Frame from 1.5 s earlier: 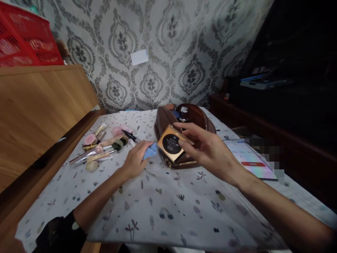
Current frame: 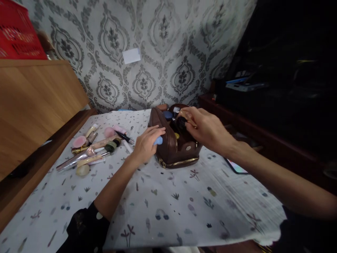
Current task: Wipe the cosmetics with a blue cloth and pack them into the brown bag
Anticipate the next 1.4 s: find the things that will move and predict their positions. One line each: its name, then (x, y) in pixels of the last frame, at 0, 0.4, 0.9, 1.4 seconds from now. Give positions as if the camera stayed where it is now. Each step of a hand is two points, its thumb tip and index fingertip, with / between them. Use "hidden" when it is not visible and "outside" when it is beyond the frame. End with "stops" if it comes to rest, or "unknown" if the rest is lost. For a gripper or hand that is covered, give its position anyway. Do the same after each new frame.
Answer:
gold and black square compact: (181, 122) (175, 125) hidden hidden
right hand: (188, 122)/(182, 112) (182, 126)/(177, 123) (178, 131)/(175, 124) (179, 132)/(176, 124)

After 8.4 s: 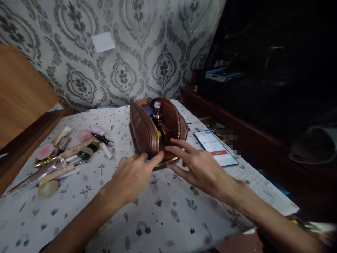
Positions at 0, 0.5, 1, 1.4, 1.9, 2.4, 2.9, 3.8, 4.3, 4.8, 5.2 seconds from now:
blue cloth: (140, 166) (149, 164) (149, 166) (149, 164) hidden hidden hidden hidden hidden hidden hidden
dark green round jar: (86, 153) (86, 153) (86, 153) (86, 153) (86, 153) (88, 150) (96, 149) hidden hidden hidden (91, 146)
left hand: (145, 165)/(161, 152) (149, 167)/(163, 154) (151, 167)/(165, 153) (150, 170)/(164, 154) (107, 160)/(110, 148) (84, 158)/(87, 148) (105, 162)/(111, 156) (101, 136)/(105, 134) (108, 136)/(109, 135) (111, 139)/(113, 137) (110, 137)/(112, 136)
right hand: (169, 163)/(165, 150) (183, 163)/(171, 152) (181, 167)/(174, 153) (170, 175)/(159, 156) (128, 192)/(127, 189) (105, 184)/(101, 183) (104, 185)/(101, 187) (107, 185)/(101, 187) stops

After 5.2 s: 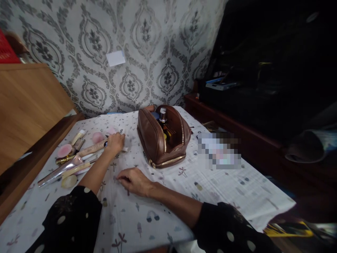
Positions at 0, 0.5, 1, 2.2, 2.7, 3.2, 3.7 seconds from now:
blue cloth: hidden hidden (120, 141) (103, 167) (103, 164) (109, 165) hidden
pink cosmetic tube: (113, 131) (113, 131) (121, 137) (120, 167) (120, 163) (122, 167) (122, 175)
left hand: (122, 139)/(122, 139) (131, 143)/(127, 140) (123, 141)/(120, 136) (108, 149)/(110, 152) (95, 144)/(104, 148) (95, 147)/(111, 147) unknown
right hand: (121, 181)/(115, 180) (121, 181)/(114, 181) (122, 163)/(120, 162) (118, 172)/(116, 164) (117, 170)/(122, 167) (117, 171)/(118, 171) (111, 191)/(114, 174)

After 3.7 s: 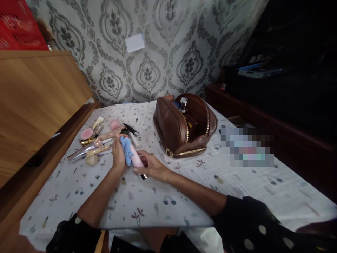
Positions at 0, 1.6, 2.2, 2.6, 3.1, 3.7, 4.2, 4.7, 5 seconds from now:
blue cloth: hidden (137, 146) (138, 149) (133, 145) (122, 139) (126, 141) (128, 142) (125, 151) (125, 152)
pink cosmetic tube: (137, 161) (146, 144) (147, 147) (147, 144) (139, 153) (135, 157) (140, 157) (143, 148) (142, 148)
right hand: (132, 172)/(133, 158) (141, 150)/(143, 147) (146, 144)/(143, 149) (149, 142)/(146, 141) (148, 140)/(139, 147) (135, 161)/(135, 161) (141, 165)/(137, 150) (143, 154)/(142, 145) (143, 155)/(142, 146)

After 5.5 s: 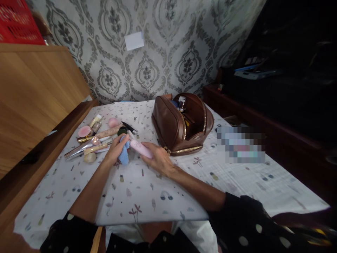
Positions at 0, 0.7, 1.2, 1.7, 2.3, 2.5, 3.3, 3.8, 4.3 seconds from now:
blue cloth: (124, 151) (123, 150) (124, 151) (124, 151) (123, 151) (123, 151) (131, 156) stops
pink cosmetic tube: (141, 148) (141, 147) (141, 148) (140, 148) (142, 155) stops
left hand: (130, 135)/(129, 141) (131, 139)/(130, 137) (130, 136)/(128, 144) (131, 138)/(132, 139) (129, 138)/(131, 135) (129, 138)/(131, 136) (138, 141)/(138, 141) (139, 142)/(140, 142) (141, 144)/(141, 142)
right hand: (142, 156)/(140, 143) (142, 155)/(141, 142) (143, 156)/(141, 143) (141, 154)/(139, 146) (141, 148)/(138, 147) (141, 147)/(138, 150) (147, 151)/(145, 149) (181, 112)/(178, 115) unknown

